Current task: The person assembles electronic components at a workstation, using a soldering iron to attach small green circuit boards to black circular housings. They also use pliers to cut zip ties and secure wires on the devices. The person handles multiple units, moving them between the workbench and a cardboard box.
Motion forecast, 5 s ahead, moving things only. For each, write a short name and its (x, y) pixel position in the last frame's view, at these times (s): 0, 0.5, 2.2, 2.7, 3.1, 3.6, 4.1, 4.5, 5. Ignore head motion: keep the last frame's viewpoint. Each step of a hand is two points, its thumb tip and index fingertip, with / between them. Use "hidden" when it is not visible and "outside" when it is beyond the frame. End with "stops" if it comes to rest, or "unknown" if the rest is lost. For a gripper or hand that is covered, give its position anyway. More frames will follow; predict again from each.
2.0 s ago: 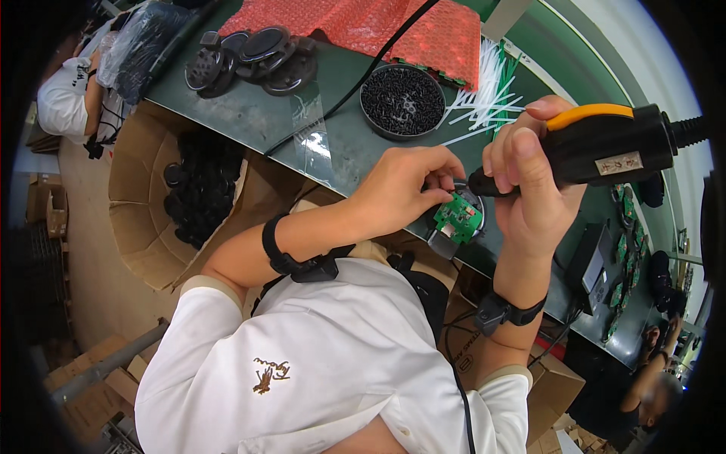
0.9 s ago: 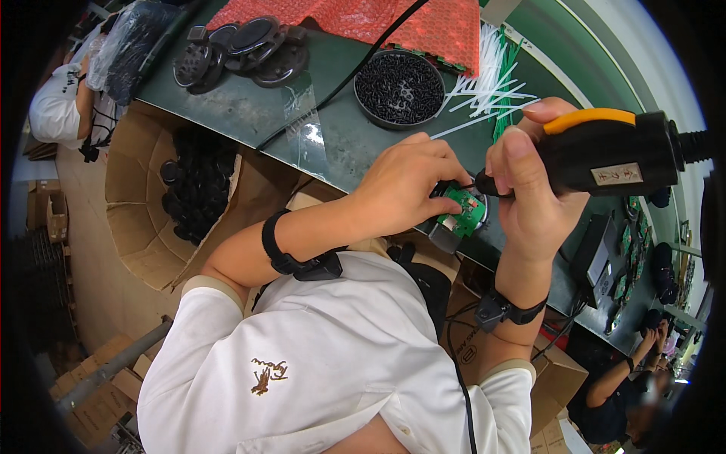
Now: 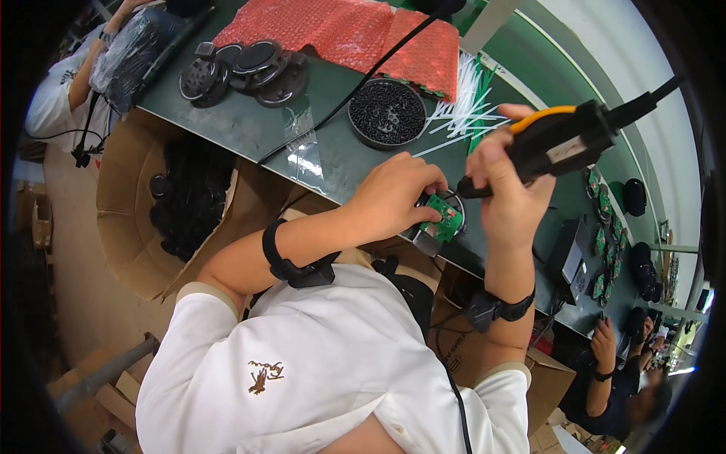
black and orange electric screwdriver: (550, 144) (566, 68) stops
round black base with green circuit board: (441, 219) (475, 239) hidden hidden hidden hidden hidden hidden hidden
circuit board stack in red bubble wrap: (422, 51) (422, 51) (422, 51) (438, 45) (460, 51) (457, 16) (362, 11) (398, 20) (398, 33)
green circuit board panel: hidden hidden hidden hidden hidden hidden hidden (378, 26) outside
left hand: (432, 218)/(438, 188) (420, 203)/(426, 177) (380, 43)/(373, 46) (428, 17)/(426, 21) (472, 28)/(468, 31) (441, 1)/(451, 10) outside outside outside
right hand: (483, 140)/(501, 111) (506, 230)/(502, 224) (541, 135)/(536, 128) (469, 53)/(463, 54) (480, 25)/(471, 36) (493, 24)/(484, 25) (415, 27)/(414, 14) (403, 7)/(404, 19) (522, 56)/(515, 56)

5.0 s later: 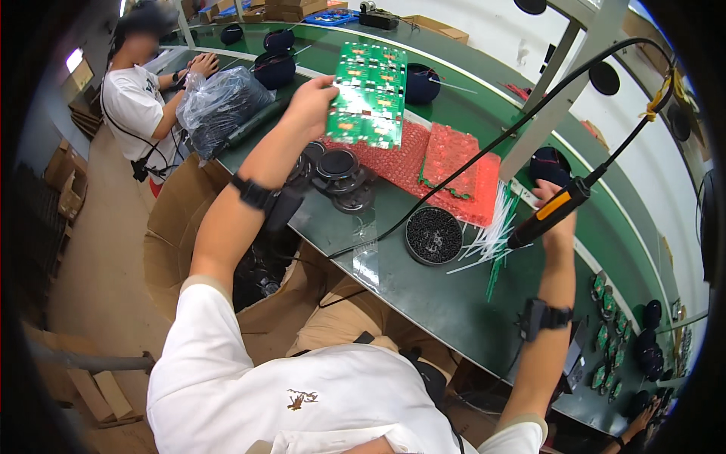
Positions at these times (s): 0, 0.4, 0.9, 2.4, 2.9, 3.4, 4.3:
green circuit board panel: (369, 95) (446, 287) (484, 298) (527, 291) (524, 301) (515, 309) (500, 319)
black and yellow cutting pliers: (530, 324) (530, 324) (529, 324) (508, 368) (514, 364) (520, 356) (522, 352)
left hand: (343, 89)/(347, 81) (399, 277)/(410, 250) (459, 308)/(465, 272) (510, 298)/(517, 264) (502, 282)/(513, 275) (490, 291)/(502, 285) (486, 291)/(497, 285)
right hand: (545, 186)/(540, 185) (467, 326)/(468, 313) (532, 341)/(540, 338) (493, 372)/(490, 364) (495, 364)/(496, 352) (503, 353)/(507, 341) (505, 352)/(504, 341)

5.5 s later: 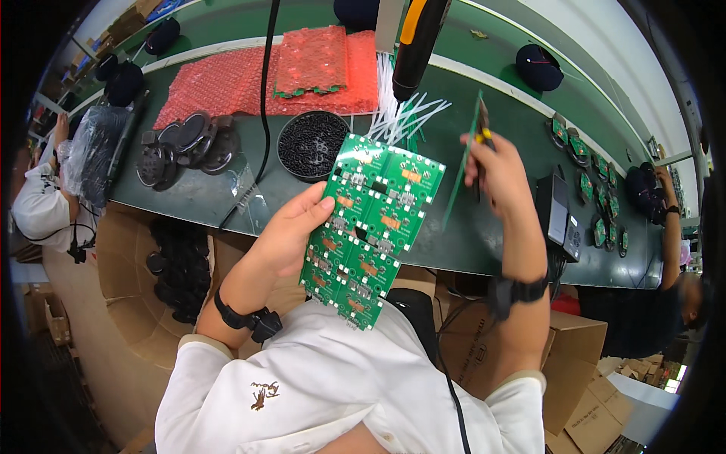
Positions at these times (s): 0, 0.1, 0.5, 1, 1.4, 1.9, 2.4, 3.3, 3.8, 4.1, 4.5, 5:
green circuit board panel: (370, 230) (371, 231) (361, 237) (393, 208) (403, 204) (431, 161) (424, 111) stops
black and yellow cutting pliers: (483, 133) (469, 105) (458, 115) (481, 125) (481, 125) (481, 125) (481, 125) (572, 258) (473, 256) (469, 256) (438, 281) (549, 239)
thin green circuit board edge strip: (463, 159) (451, 124) (429, 108) (429, 108) (429, 108) hidden hidden hidden hidden hidden hidden hidden
round navy speaker housing: (539, 67) (539, 67) (539, 67) (539, 67) (554, 78) (570, 77) (478, 240) (414, 205) (412, 200) (404, 201) (413, 212) (508, 189)
white zip tie tail: hidden hidden (584, 81) (584, 81) (580, 108) (564, 165) (517, 264) (519, 226) (522, 230) (517, 247) (425, 130) (329, 112)
left hand: (333, 197)/(355, 183) (333, 202)/(355, 190) (350, 216)/(366, 205) (375, 216)/(378, 187) (380, 204)/(368, 179) (406, 161)/(389, 141) (416, 202)/(426, 172) (443, 250)/(465, 225) (443, 251)/(468, 227) (464, 244)/(467, 226) (386, 142)/(375, 142) (311, 142)/(301, 145)
right hand: (469, 142)/(461, 141) (457, 114)/(452, 115) (453, 123)/(463, 121) (492, 110)/(507, 110) (559, 97)/(566, 81) (565, 94)/(573, 83) (437, 258)/(450, 229) (542, 248)/(548, 243) (461, 265)/(472, 249) (454, 260)/(466, 247) (430, 268)/(443, 258) (511, 235)/(543, 220)

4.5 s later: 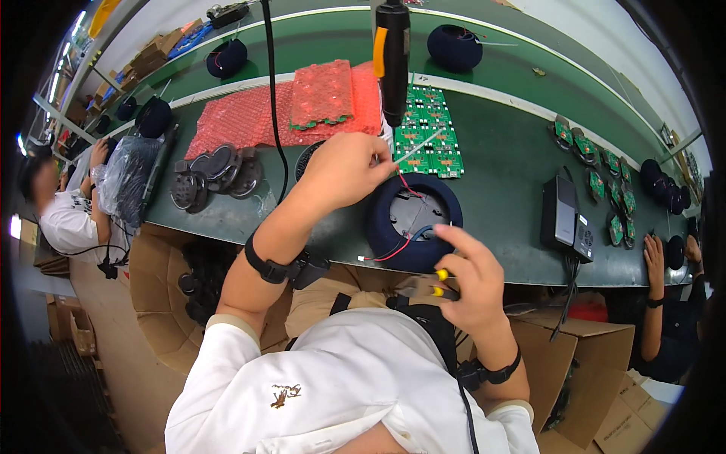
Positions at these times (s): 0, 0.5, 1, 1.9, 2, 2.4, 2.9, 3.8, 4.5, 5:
black and yellow cutting pliers: (439, 284) (540, 233) (528, 54) (513, 57) (533, 98) (416, 275) (480, 271) (489, 267) (437, 281) (517, 69)
round navy speaker housing: (413, 221) (500, 190) (524, 72) (567, 84) (575, 86) stops
round navy speaker housing: (455, 48) (455, 48) (455, 48) (487, 64) (492, 93) (423, 219) (415, 214) (434, 225) (423, 217) (482, 77)
white zip tie tail: (417, 148) (330, 140) (364, 118) hidden hidden hidden hidden hidden hidden hidden
white zip tie tail: (498, 44) (498, 44) hidden hidden hidden (488, 216) (515, 246) (493, 161) (376, 128) hidden
left hand: (388, 163)/(380, 163) (323, 167)/(315, 170) (362, 128)/(355, 125) (362, 125)/(358, 118) (357, 117)/(353, 112) (406, 138)/(402, 128) (453, 252)/(468, 225) (428, 206)/(426, 196) (373, 127)/(364, 118) (380, 129)/(378, 118)
right hand: (436, 276)/(445, 263) (511, 238)/(536, 217) (523, 77)/(538, 61) (514, 85)/(520, 61) (530, 130)/(537, 101) (438, 273)/(434, 256) (467, 279)/(484, 265) (471, 270)/(488, 259) (450, 277)/(450, 263) (506, 97)/(521, 76)

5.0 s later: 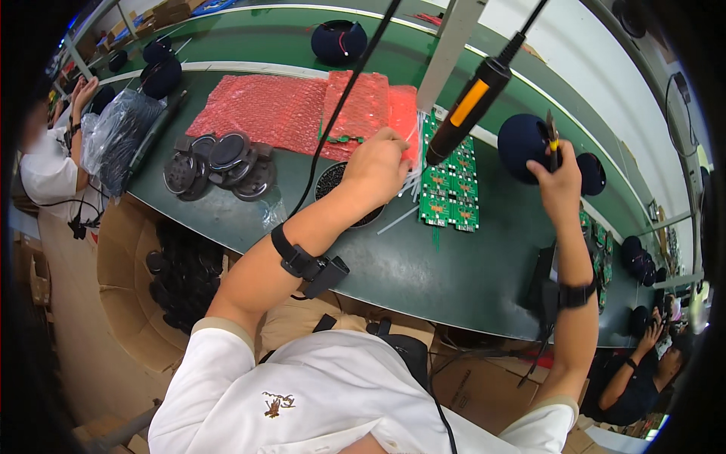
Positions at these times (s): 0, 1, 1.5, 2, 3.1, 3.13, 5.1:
black and yellow cutting pliers: (552, 143) (489, 127) (488, 129) (488, 126) (454, 313) (453, 312) (550, 304)
round navy speaker housing: (526, 148) (560, 154) stops
round navy speaker housing: (339, 43) (339, 43) (366, 48) (264, 25) (387, 262) (388, 261) (513, 250)
white zip tie tail: hidden hidden hidden outside (495, 291) (496, 296) (409, 173)
left hand: (405, 162)/(405, 149) (362, 130)/(380, 115) (357, 69)/(361, 40) (268, 76)/(238, 50) (419, 313)/(447, 283) (419, 313)/(447, 283) (397, 159)/(396, 153)
right hand: (531, 163)/(551, 148) (483, 138)/(494, 129) (485, 135)/(495, 139) (486, 134)/(496, 137) (443, 322)/(456, 305) (442, 321)/(455, 303) (510, 301)/(542, 284)

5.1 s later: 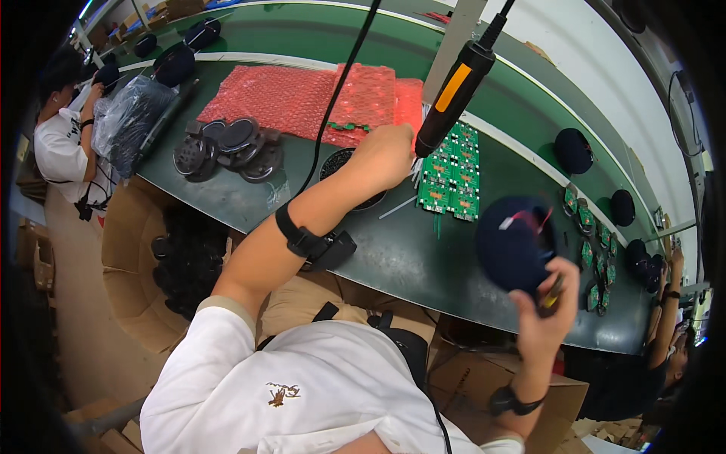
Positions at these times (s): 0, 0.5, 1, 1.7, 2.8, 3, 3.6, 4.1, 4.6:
black and yellow cutting pliers: (551, 297) hidden hidden (517, 137) (519, 125) (543, 137) (516, 295) (522, 297) (472, 320)
round navy speaker housing: (516, 244) (513, 94) (512, 94) (534, 111) stops
round navy speaker housing: (202, 34) (202, 34) (202, 34) (214, 32) (200, 74) (294, 226) (439, 250) stops
white zip tie tail: hidden hidden hidden (243, 13) (171, 10) (322, 228) (500, 315) (505, 311) (521, 309)
left hand: (403, 148)/(403, 142) (403, 155)/(401, 146) (410, 169)/(411, 159) (215, 20)/(212, 20) (171, 107)/(167, 66) (278, 309)/(256, 251) (465, 296)/(462, 284) (455, 304)/(473, 288) (455, 305)/(481, 288)
right hand: (511, 293)/(544, 277) (511, 99)/(522, 87) (513, 114)/(521, 110) (514, 142)/(521, 142) (511, 135)/(518, 138) (519, 144)/(523, 147) (473, 293)/(495, 288) (487, 301)/(501, 289) (462, 327)/(477, 311)

